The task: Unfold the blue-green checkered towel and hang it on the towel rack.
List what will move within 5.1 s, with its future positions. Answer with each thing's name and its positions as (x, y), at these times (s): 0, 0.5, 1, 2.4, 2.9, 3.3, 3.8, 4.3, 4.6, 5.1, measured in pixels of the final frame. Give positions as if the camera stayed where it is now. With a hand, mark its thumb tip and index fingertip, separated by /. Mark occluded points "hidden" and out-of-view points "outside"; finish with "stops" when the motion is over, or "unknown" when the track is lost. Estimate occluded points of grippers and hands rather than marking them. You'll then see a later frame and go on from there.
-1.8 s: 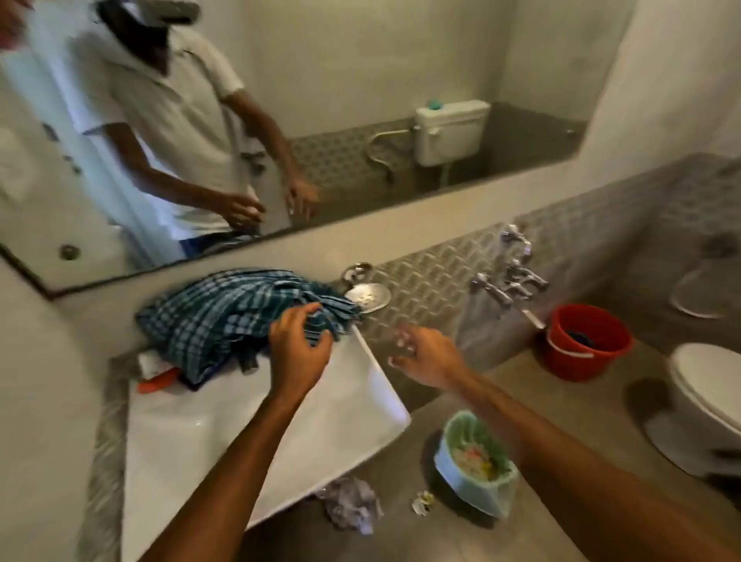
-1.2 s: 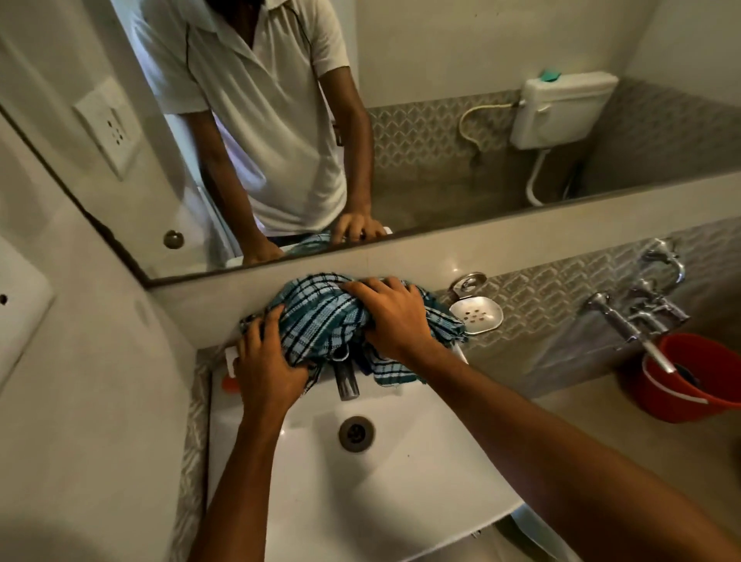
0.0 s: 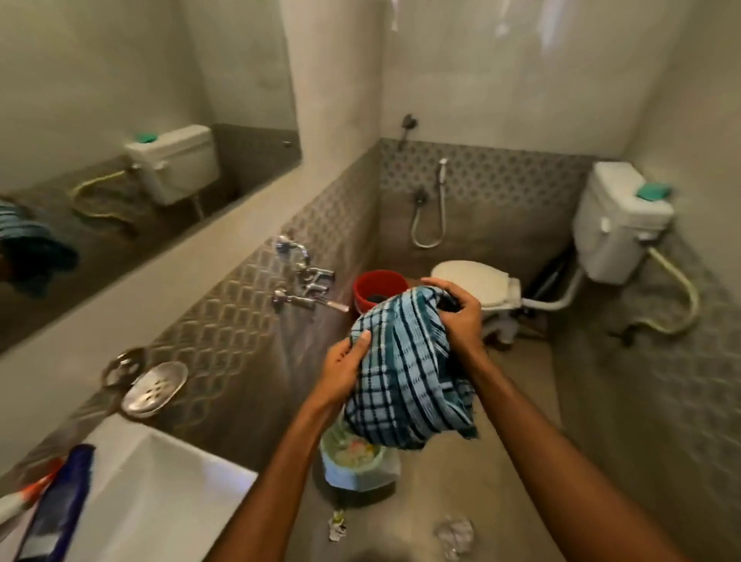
blue-green checkered towel: (408, 369) (466, 387) (489, 344) (485, 334) (507, 399) (519, 369) (548, 326) (530, 311) (499, 332) (491, 350)
left hand: (373, 332)/(383, 342) (452, 295)/(463, 310) (452, 232)/(475, 242) (424, 388)/(432, 415) (426, 320)/(432, 333) (408, 203)/(395, 210) (475, 280)/(473, 288) (438, 182)/(442, 170) (424, 181)/(427, 171) (399, 210)/(396, 206)
right hand: (420, 310)/(423, 287) (493, 374)/(469, 376) (528, 340)/(528, 339) (599, 172)/(568, 171) (630, 261)/(620, 262) (693, 299)/(692, 309) (700, 190)/(678, 194) (737, 222)/(704, 234) (657, 282)/(648, 297) (675, 278)/(670, 288)

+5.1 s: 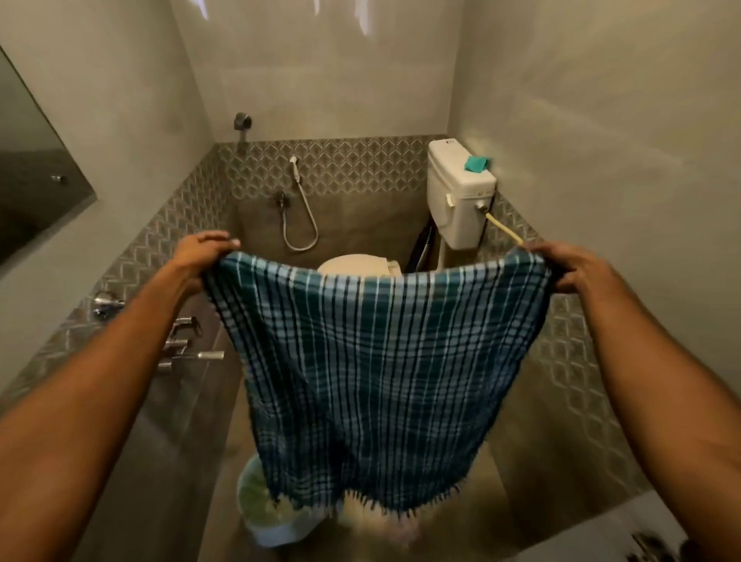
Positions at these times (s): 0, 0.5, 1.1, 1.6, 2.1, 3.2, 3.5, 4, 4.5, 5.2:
blue-green checkered towel: (376, 377) (377, 369) (366, 381) (360, 394) (368, 388) (411, 386) (393, 388) (392, 380) (406, 383) (362, 356)
left hand: (237, 243)/(233, 238) (220, 273)/(212, 269) (182, 292)/(182, 292) (181, 323)/(184, 315) (193, 304)/(205, 305) (380, 254)/(390, 247) (379, 253)/(387, 262) (374, 268)/(391, 258) (362, 269)/(361, 263) (285, 257)/(278, 260)
right hand: (513, 256)/(512, 265) (533, 283)/(536, 292) (525, 277)/(511, 273) (518, 291)/(518, 290) (536, 281)/(529, 277) (386, 251)/(384, 225) (393, 260)/(392, 229) (407, 265)/(380, 250) (408, 290)/(395, 248) (463, 269)/(447, 269)

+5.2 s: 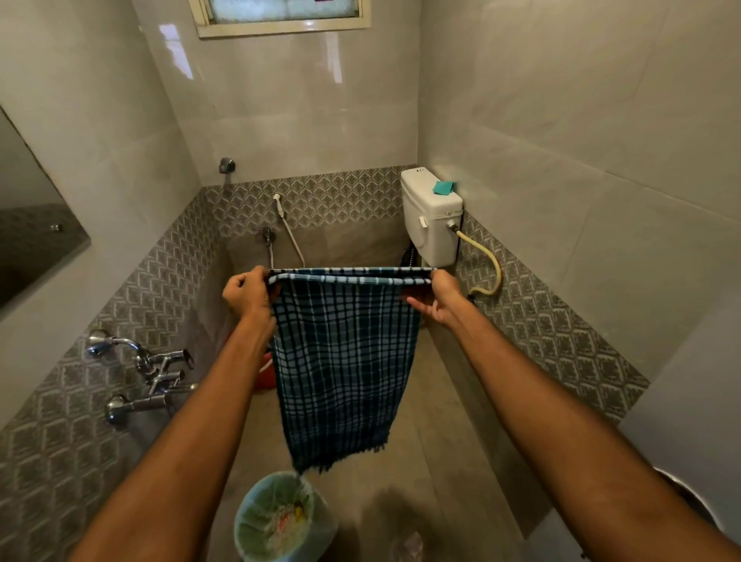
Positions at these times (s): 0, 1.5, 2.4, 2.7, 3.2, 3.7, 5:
blue-green checkered towel: (342, 362) (346, 431) (348, 372) (359, 373) (402, 328) (411, 318) (513, 50)
left hand: (266, 277)/(259, 280) (293, 365)/(303, 369) (277, 355)/(275, 326) (286, 332)/(280, 302) (323, 280)/(332, 268) (309, 265)/(332, 252) outside
right hand: (426, 276)/(413, 277) (388, 372)/(385, 380) (410, 352)/(400, 315) (426, 314)/(423, 300) (478, 264)/(483, 256) (513, 272)/(509, 257) outside

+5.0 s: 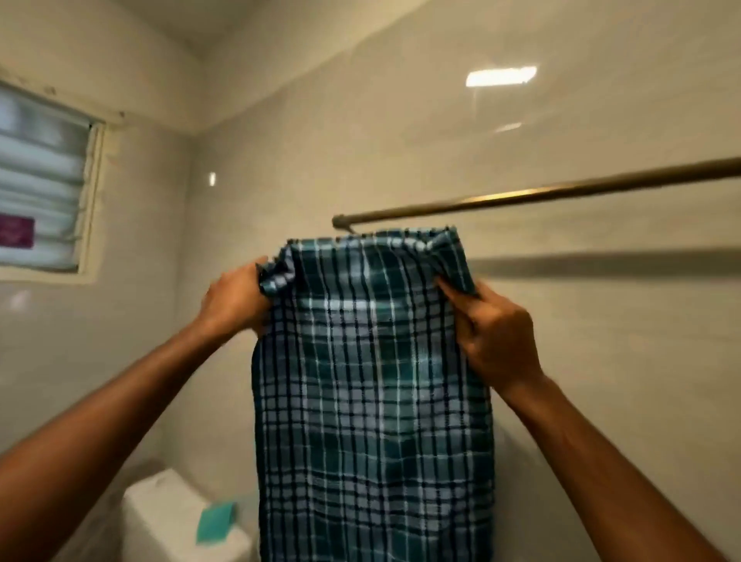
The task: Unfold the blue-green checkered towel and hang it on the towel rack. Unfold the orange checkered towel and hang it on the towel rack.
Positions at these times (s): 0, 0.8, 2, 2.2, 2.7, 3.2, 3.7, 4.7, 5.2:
blue-green checkered towel: (373, 400) (402, 310) (428, 332) (438, 332) (425, 329) (450, 338) stops
left hand: (279, 277)/(283, 267) (386, 212)/(377, 231) (361, 208)/(352, 223) (351, 212)/(351, 222) (320, 206)/(314, 208) (380, 316)/(366, 280) unknown
right hand: (460, 295)/(437, 262) (498, 227)/(516, 234) (515, 199)/(534, 202) (521, 165)/(535, 169) (497, 196)/(510, 188) (438, 291)/(434, 266) unknown

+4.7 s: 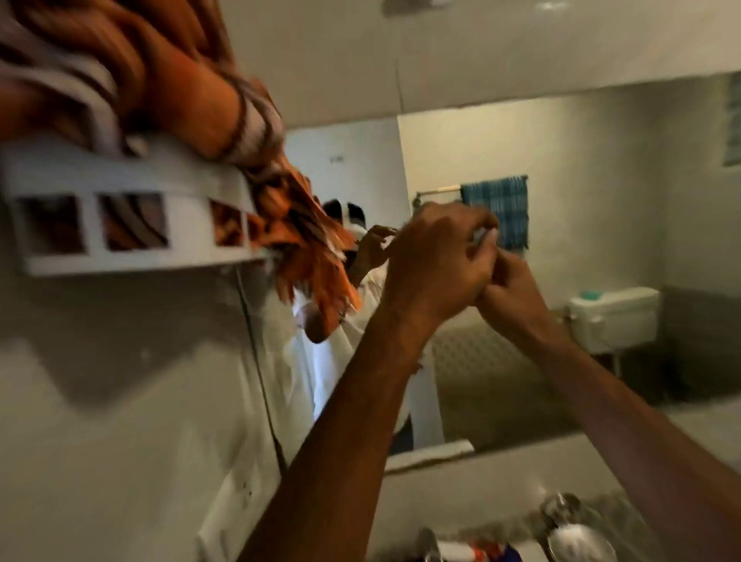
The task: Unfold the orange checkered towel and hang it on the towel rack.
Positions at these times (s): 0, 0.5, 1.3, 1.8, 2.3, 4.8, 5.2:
orange checkered towel: (174, 110) (138, 73) (323, 26) outside hidden hidden hidden
left hand: (492, 232)/(496, 223) (361, 10)/outside outside outside unknown

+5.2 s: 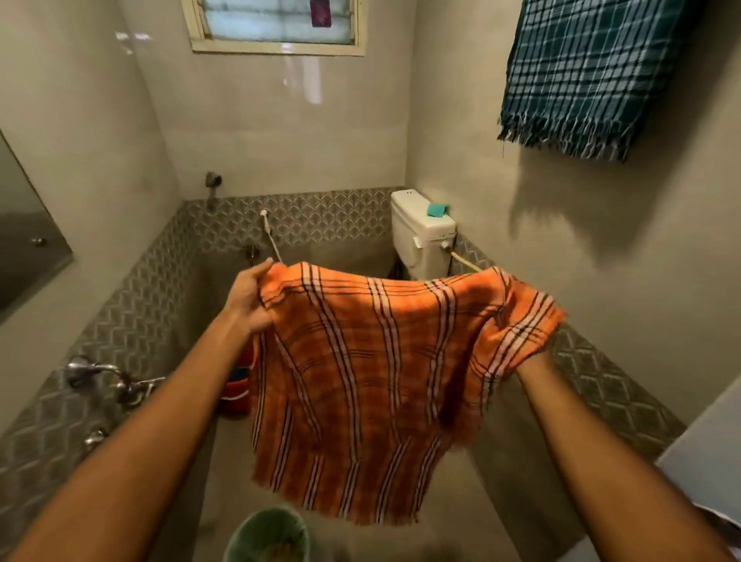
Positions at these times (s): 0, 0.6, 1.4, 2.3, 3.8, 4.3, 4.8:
orange checkered towel: hidden (364, 379) (383, 396) (380, 402) (371, 410) (371, 407) (388, 404)

